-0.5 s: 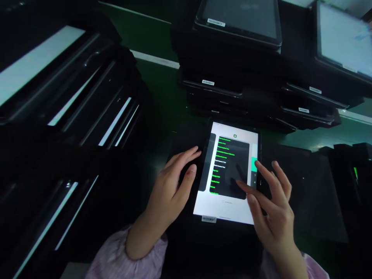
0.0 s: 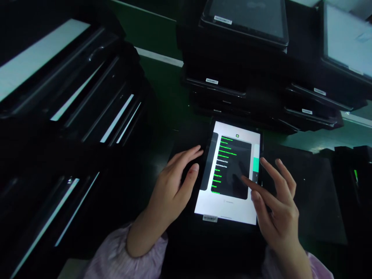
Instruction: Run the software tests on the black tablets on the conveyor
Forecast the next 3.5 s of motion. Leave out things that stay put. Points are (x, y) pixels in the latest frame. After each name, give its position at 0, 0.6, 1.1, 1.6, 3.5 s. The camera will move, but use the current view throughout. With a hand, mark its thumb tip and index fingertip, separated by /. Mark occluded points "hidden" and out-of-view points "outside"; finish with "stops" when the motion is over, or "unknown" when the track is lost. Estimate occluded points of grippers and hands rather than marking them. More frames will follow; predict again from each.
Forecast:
right hand: (252, 190)/(240, 180) (255, 167)/(251, 150) (249, 159)/(247, 142) (257, 158)/(253, 142) unknown

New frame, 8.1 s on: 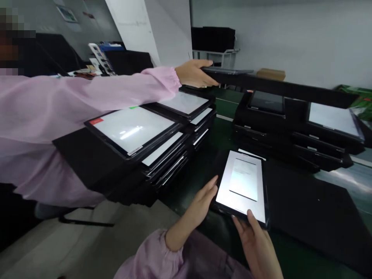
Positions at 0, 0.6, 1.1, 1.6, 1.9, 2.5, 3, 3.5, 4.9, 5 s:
left hand: (217, 184)/(219, 177) (202, 169)/(203, 169) (206, 172)/(205, 175) (206, 173)/(203, 178) stops

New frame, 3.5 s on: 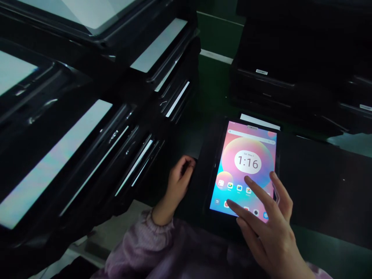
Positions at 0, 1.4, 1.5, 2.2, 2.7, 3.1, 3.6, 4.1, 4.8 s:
right hand: (241, 213)/(227, 205) (269, 175)/(261, 164) (271, 174)/(263, 164) (241, 181)/(230, 170) (272, 173)/(262, 165) (274, 172)/(265, 165) (286, 170)/(273, 165) (278, 168)/(266, 160) (291, 198)/(274, 197)

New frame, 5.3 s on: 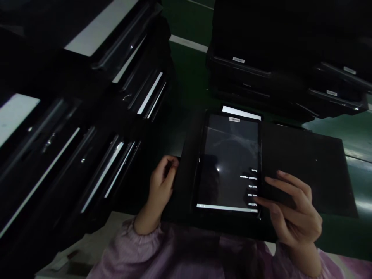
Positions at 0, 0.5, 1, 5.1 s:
right hand: (272, 198)/(256, 199) (273, 194)/(257, 193) (273, 174)/(258, 170) unknown

